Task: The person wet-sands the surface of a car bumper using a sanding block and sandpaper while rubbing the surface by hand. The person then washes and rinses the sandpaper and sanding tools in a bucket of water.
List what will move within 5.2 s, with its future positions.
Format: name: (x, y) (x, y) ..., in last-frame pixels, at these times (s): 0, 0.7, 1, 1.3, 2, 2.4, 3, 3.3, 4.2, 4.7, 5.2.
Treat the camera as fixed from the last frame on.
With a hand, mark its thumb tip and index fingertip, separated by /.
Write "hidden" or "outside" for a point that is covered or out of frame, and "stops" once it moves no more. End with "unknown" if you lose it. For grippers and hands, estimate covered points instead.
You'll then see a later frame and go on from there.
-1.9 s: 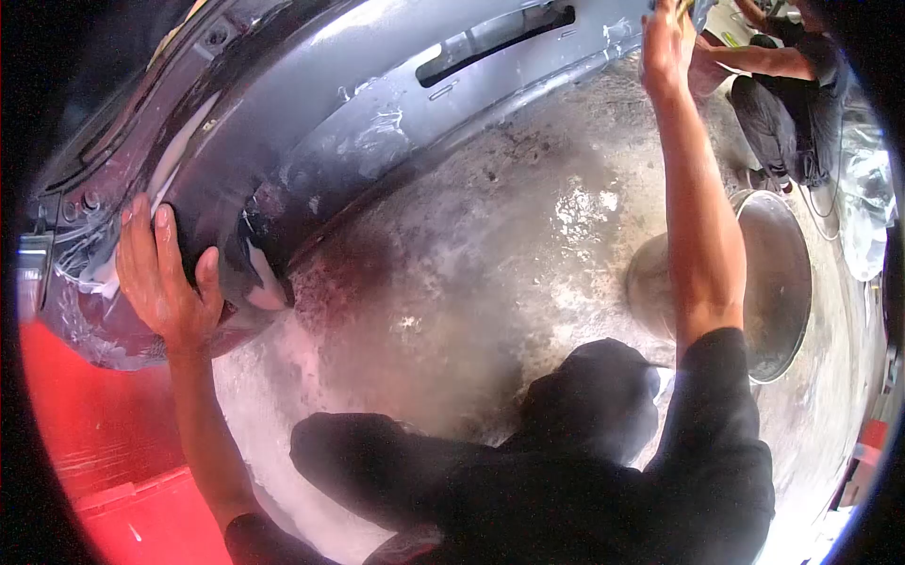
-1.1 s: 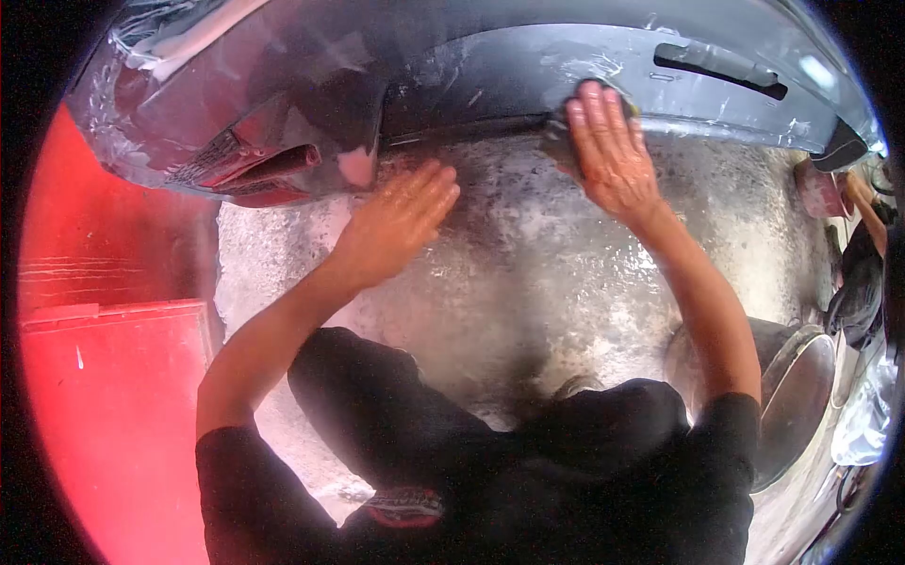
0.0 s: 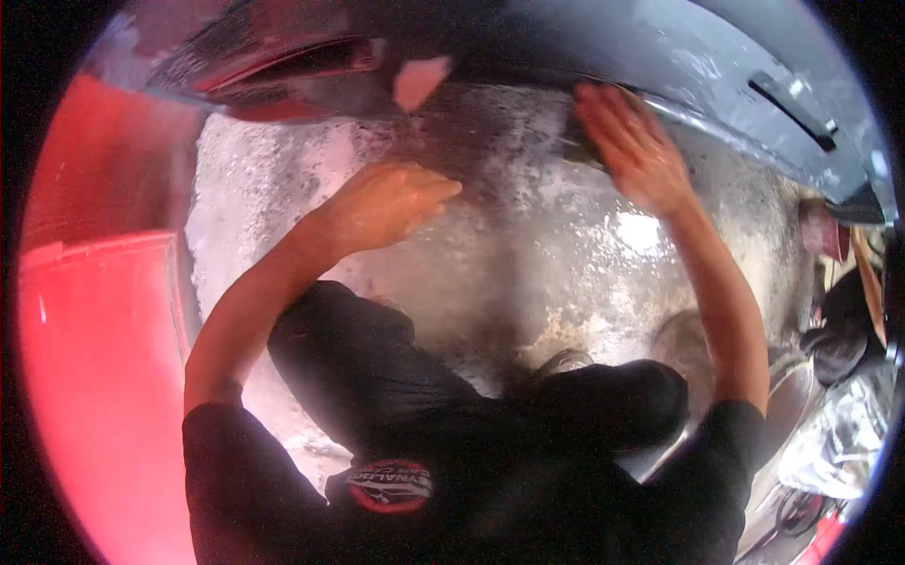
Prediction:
gray sandpaper with yellow backing: (594, 127) (776, 260) (792, 419) (750, 367) hidden hidden hidden (711, 369) (696, 351) (732, 364) (776, 381)
left hand: (436, 212)/(451, 188) (513, 143)/(557, 110) (489, 127)/(527, 89) (470, 144)/(510, 95) (451, 151)/(477, 96) (515, 148)/(546, 101) (462, 135)/(500, 89) (462, 130)/(510, 89) (476, 129)/(526, 109) (487, 149)/(535, 114) (534, 166)/(558, 111)
right hand: (609, 147)/(582, 106) (770, 279)/(757, 267) (785, 417)/(772, 422) (739, 379)/(740, 372) (733, 342)/(731, 335) (734, 346)/(732, 339) (729, 360)/(728, 352) (710, 355)/(710, 347) (700, 352)/(702, 342) (724, 359)/(723, 357) (772, 390)/(774, 382)

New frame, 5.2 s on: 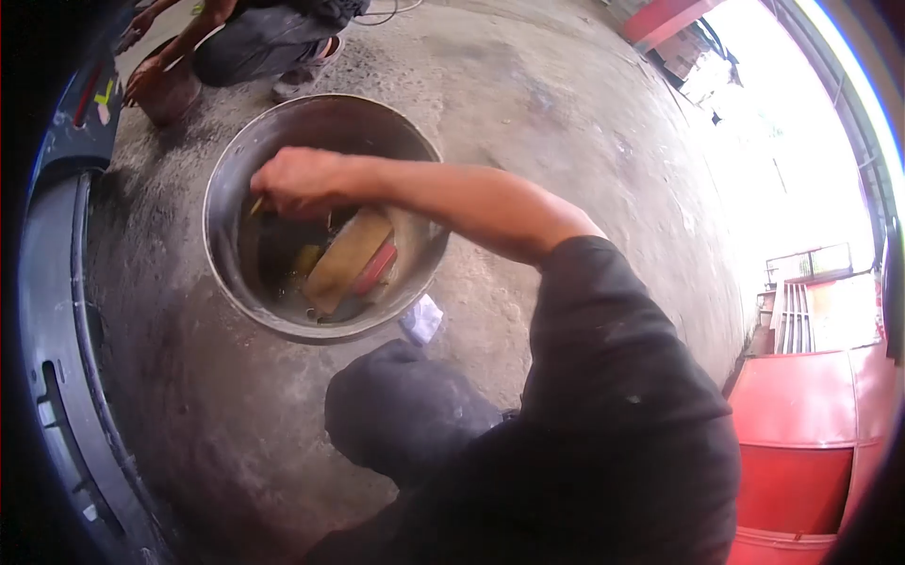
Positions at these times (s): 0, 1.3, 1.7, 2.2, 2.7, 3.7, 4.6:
gray sandpaper with yellow backing: (263, 206) (189, 460) (209, 526) (198, 532) (211, 554) outside (210, 550)
left hand: (256, 564)/outside (205, 495)/(190, 489) outside outside outside outside outside
right hand: (274, 210)/(269, 202) (186, 472)/(174, 458) (208, 537)/(205, 533) (206, 524)/(204, 554) (224, 553)/outside outside (224, 550)/outside

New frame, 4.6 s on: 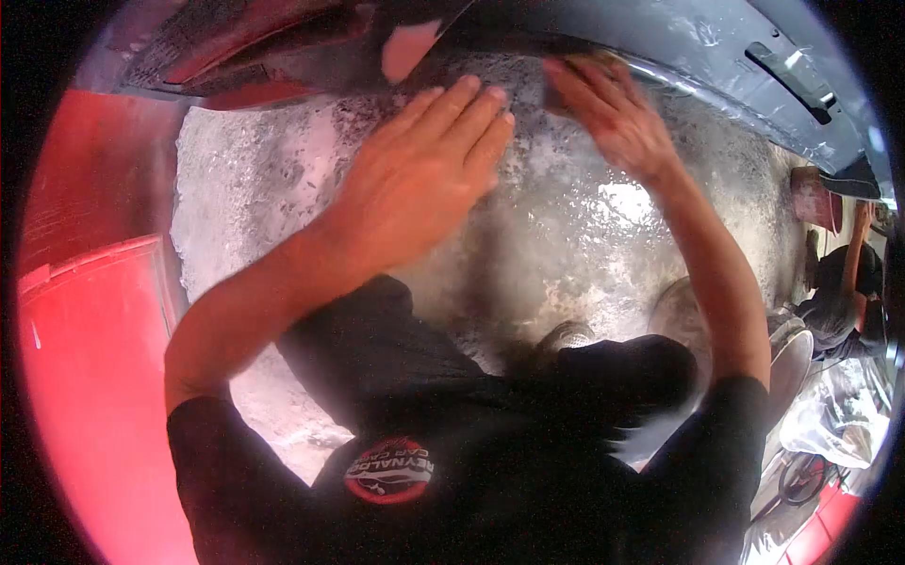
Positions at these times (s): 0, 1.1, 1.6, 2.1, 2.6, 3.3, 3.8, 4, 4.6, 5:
gray sandpaper with yellow backing: (580, 85) (777, 396) (699, 380) (690, 379) (632, 379) (664, 359) (664, 359) (664, 359) (697, 399) (702, 390)
red sanding block: hidden (694, 380) (694, 380) (694, 380) (694, 380) (658, 378) (629, 376) (628, 372) (726, 416) (726, 408)
left hand: (482, 176)/(504, 119) (457, 119)/(482, 87) unknown
right hand: (580, 113)/(554, 73) (779, 418)/(795, 413) (716, 405)/(717, 393) (704, 400)/(700, 393) (658, 407)/(670, 399) (709, 379)/(684, 369) (606, 382)/(616, 382) (602, 385)/(605, 376) (700, 413)/(684, 394) (709, 401)/(693, 383)

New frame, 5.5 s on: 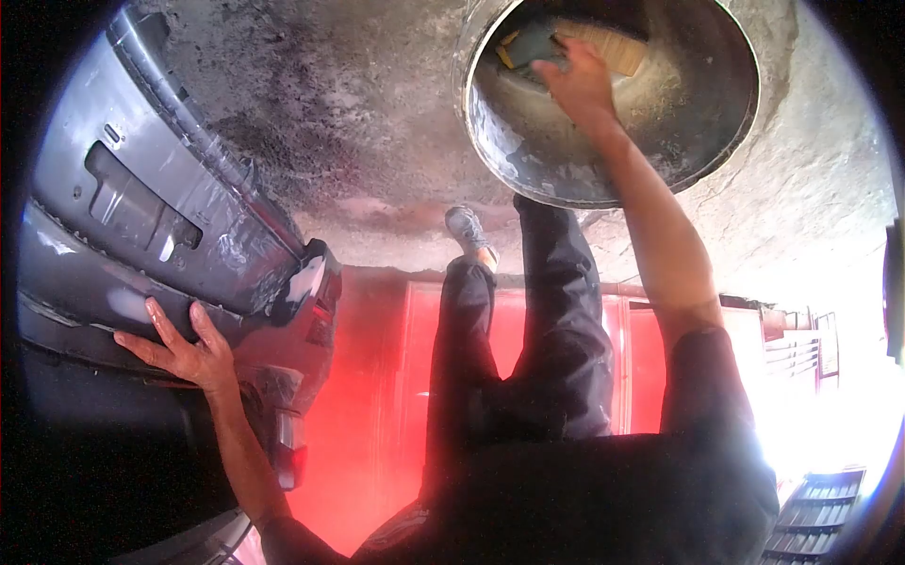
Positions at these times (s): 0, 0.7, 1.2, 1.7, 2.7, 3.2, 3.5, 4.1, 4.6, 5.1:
gray sandpaper with yellow backing: (533, 49) (554, 81) (548, 79) (549, 105) (547, 184) (558, 155) (565, 154) (539, 148) (552, 146) (536, 119)
yellow-backed sandpaper sheet: hidden hidden hidden hidden hidden hidden hidden (605, 67) (599, 88) (602, 101)
right hand: (535, 63)/(558, 40) (570, 73)/(564, 79) (556, 74)/(575, 83) (526, 43)/(522, 22) (555, 204)/(552, 178) outside (585, 4)/outside (591, 78)/(586, 49) (602, 82)/(589, 71) (602, 107)/(595, 67)

